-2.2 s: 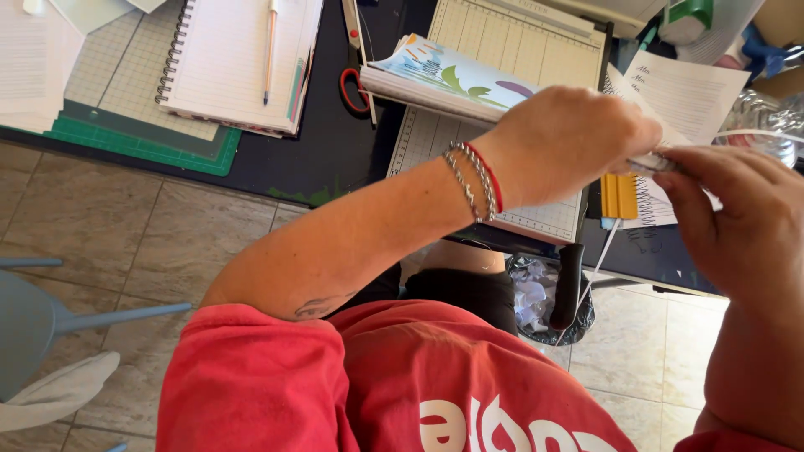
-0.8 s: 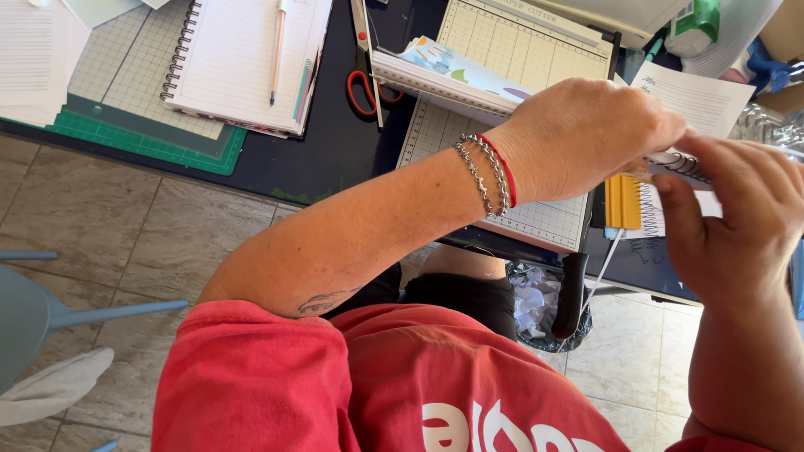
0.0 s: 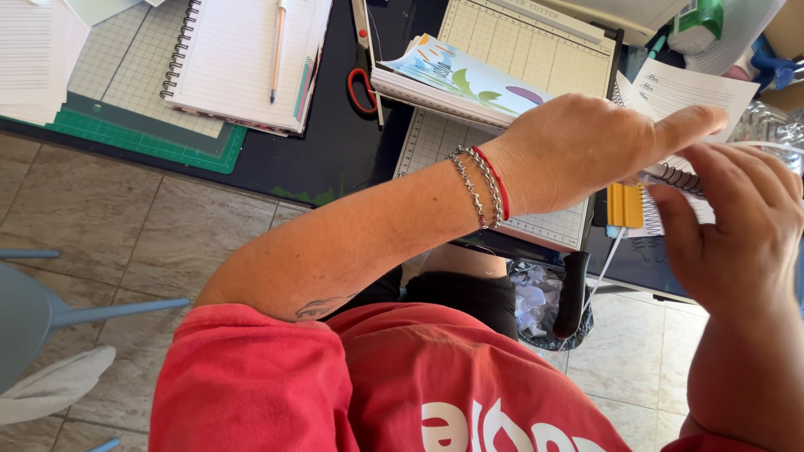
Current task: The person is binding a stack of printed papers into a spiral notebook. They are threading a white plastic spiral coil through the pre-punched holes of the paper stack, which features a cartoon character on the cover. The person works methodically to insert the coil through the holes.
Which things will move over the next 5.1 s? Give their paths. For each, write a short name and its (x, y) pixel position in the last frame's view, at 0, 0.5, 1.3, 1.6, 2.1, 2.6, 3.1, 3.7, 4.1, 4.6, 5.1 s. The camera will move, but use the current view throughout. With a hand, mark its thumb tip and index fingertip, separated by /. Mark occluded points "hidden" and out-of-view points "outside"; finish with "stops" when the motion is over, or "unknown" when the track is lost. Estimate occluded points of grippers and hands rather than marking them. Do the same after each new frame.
paper stack with cartoon cover: (520, 109) (522, 106) (520, 117) (524, 118) (525, 120) (517, 123) (530, 120) (553, 107) (578, 103) (585, 119) (583, 117)
spiral binding coil: (681, 180) (679, 180) (675, 193) (673, 198) (665, 199) (656, 200) (691, 195) (725, 171) (777, 152) (795, 100) (789, 88)
left hand: (629, 153)/(714, 111) (622, 148)/(716, 115) (620, 159)/(706, 146) (622, 158)/(710, 150) (623, 149)/(715, 162) (585, 170)/(592, 182) (608, 162)/(616, 178) (644, 126)/(646, 152) (684, 95)/(691, 116) (655, 100)/(664, 78) (649, 92)/(658, 74)
right hand: (656, 177)/(675, 153) (658, 173)/(674, 165) (635, 187)/(663, 171) (643, 174)/(664, 185) (666, 182)/(685, 190) (641, 193)/(652, 188) (678, 192)/(685, 184) (705, 166)/(720, 144) (752, 146)/(763, 117) (772, 100)/(775, 71) (759, 82)/(767, 53)

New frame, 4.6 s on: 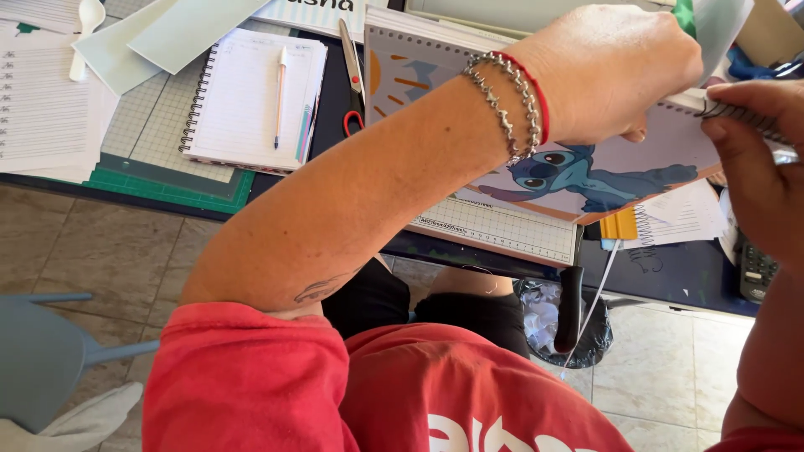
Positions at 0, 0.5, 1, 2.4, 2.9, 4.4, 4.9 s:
spiral binding coil: (746, 117) (735, 108) (730, 109) (725, 117) (743, 122) (706, 117) (728, 123)
left hand: (621, 124)/(624, 105) (614, 117)/(618, 102) (619, 116)/(619, 97) (617, 120)/(631, 117) (610, 123)/(624, 117) (609, 132)/(663, 82) (612, 125)/(734, 6)
right hand: (725, 118)/(724, 93) (708, 104)/(711, 78) (698, 109)/(718, 80) (695, 117)/(703, 75) (700, 115)/(708, 89) (700, 117)/(699, 85) (676, 111)/(696, 89)

